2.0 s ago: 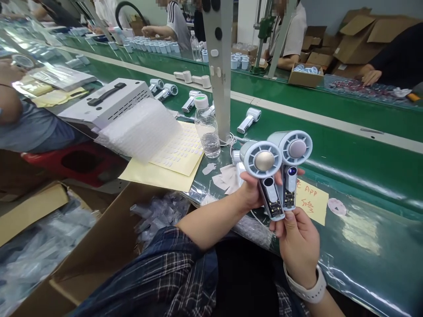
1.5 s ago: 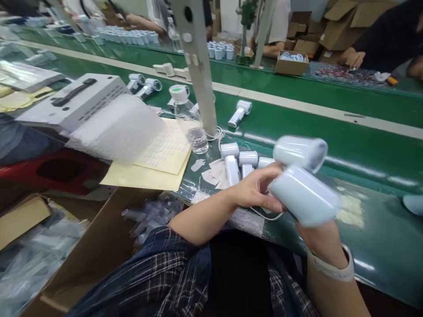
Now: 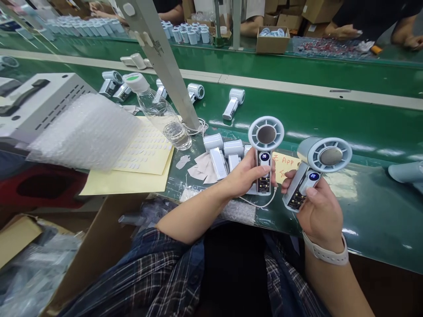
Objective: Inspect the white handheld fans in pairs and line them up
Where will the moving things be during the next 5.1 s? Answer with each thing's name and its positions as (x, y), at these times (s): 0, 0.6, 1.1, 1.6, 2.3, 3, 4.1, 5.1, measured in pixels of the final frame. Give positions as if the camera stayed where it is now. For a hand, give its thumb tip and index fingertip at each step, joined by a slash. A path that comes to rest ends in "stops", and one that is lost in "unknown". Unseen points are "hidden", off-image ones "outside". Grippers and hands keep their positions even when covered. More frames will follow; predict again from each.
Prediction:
white handheld fan: (265, 151) (265, 155) (266, 156) (270, 160) (272, 160) (279, 162) (282, 165) (284, 167)
white handheld fan: (315, 168) (304, 169) (303, 172) (301, 170) (307, 171) (320, 178) (321, 181) (325, 188)
left hand: (275, 168)/(267, 156) (279, 176)/(272, 160) (279, 170)/(270, 158) (264, 157)/(263, 160) (271, 162)/(279, 161) (273, 163)/(280, 159) (277, 180)/(285, 159) (281, 194)/(285, 172)
right hand: (302, 184)/(298, 173) (297, 183)/(293, 173) (298, 179)/(296, 172) (315, 175)/(292, 170) (319, 174)/(303, 167) (319, 181)/(311, 176) (337, 182)/(314, 169) (317, 190)/(316, 174)

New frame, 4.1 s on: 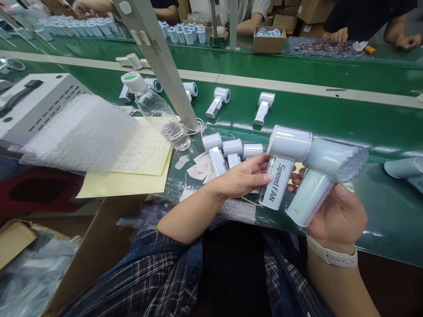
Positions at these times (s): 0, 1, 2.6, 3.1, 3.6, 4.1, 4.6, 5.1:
white handheld fan: (283, 161) (284, 164) (251, 158) (357, 165) (376, 166) stops
white handheld fan: (322, 176) (325, 183) (360, 173) (387, 169) (406, 170) (406, 170) (406, 170) hidden
white handheld fan: (252, 152) (252, 152) (252, 152) (252, 152) (252, 151) (228, 134) (222, 133) (214, 136)
white handheld fan: (264, 107) (264, 107) (264, 107) (264, 107) (257, 112) (251, 116) (250, 123) (248, 123)
left hand: (277, 177)/(285, 157) (281, 191)/(284, 169) (255, 190)/(278, 135) (258, 154)/(252, 142) (266, 154)/(256, 128) (215, 116)/(246, 129) (204, 119)/(244, 134) (200, 131)/(242, 143)
right hand: (336, 178)/(314, 166) (317, 186)/(315, 171) (338, 188)/(381, 138) (350, 176)/(377, 157) unknown

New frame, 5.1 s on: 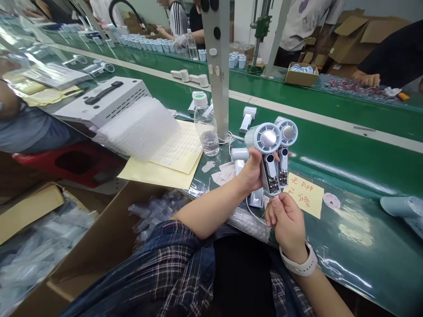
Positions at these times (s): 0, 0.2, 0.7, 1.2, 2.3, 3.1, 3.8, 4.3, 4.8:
white handheld fan: (268, 155) (269, 156) (264, 156) (267, 159) (309, 182) (297, 162) (291, 163) (297, 170) (294, 168)
white handheld fan: (285, 147) (286, 150) (285, 152) (290, 155) (317, 156) (353, 187) (351, 193) (345, 194) (344, 196)
left hand: (250, 147)/(275, 163) (252, 150)/(277, 165) (246, 141)/(271, 162) (246, 150)/(273, 168) (298, 190)/(298, 175) (305, 189)/(295, 169) (301, 176)/(290, 166) (303, 185)/(298, 170) (300, 182)/(297, 168)
right hand: (274, 194)/(274, 209) (273, 196)/(274, 210) (277, 196)/(272, 205) (282, 199)/(277, 205) (307, 198)/(310, 180) (324, 202)/(321, 195) stops

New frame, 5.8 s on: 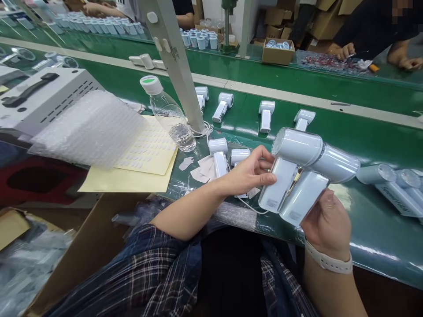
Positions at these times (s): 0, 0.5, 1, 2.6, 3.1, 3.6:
white handheld fan: (288, 164) (275, 164) (287, 168) (282, 193) (169, 143) (253, 244)
white handheld fan: (317, 179) (316, 187) (327, 188) (318, 205) (334, 217) (354, 232)
left hand: (279, 176)/(268, 165) (274, 164)/(281, 176) (282, 182)/(286, 165) (285, 203)/(284, 190) (219, 128)/(220, 131) (281, 247)/(279, 232)
right hand: (325, 186)/(306, 184) (325, 186)/(306, 194) (343, 190)/(324, 178) (289, 213)/(309, 190) unknown

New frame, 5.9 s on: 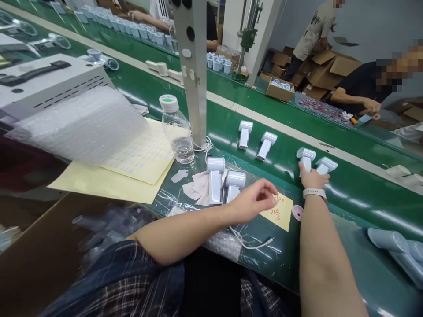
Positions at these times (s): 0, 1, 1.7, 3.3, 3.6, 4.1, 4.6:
white handheld fan: hidden (260, 181) (250, 180) (250, 197) (269, 213) (268, 209) (256, 192)
white handheld fan: hidden (278, 183) (270, 179) (278, 203) (288, 220) (285, 217) (279, 182)
left hand: (288, 203)/(276, 196) (249, 167)/(267, 188) (229, 173)/(256, 188) (227, 180)/(260, 212) (254, 196)/(271, 226) (255, 197)/(267, 224) (245, 196)/(260, 201)

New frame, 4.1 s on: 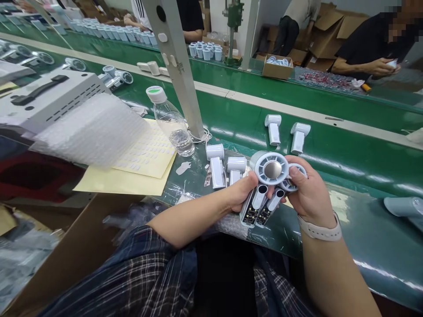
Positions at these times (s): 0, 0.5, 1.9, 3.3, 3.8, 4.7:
white handheld fan: (264, 183) (249, 167) (272, 169) hidden (279, 176) (279, 181)
white handheld fan: (283, 189) (276, 158) (308, 194) (308, 190) (305, 192) (319, 201)
left hand: (249, 172)/(268, 199) (233, 169)/(256, 177) (278, 198)/(271, 174) unknown
right hand: (290, 165)/(278, 162) (272, 165)/(266, 150) (293, 211)/(292, 200) (297, 198)/(293, 191) (314, 193)/(291, 184) (329, 203)/(311, 196)

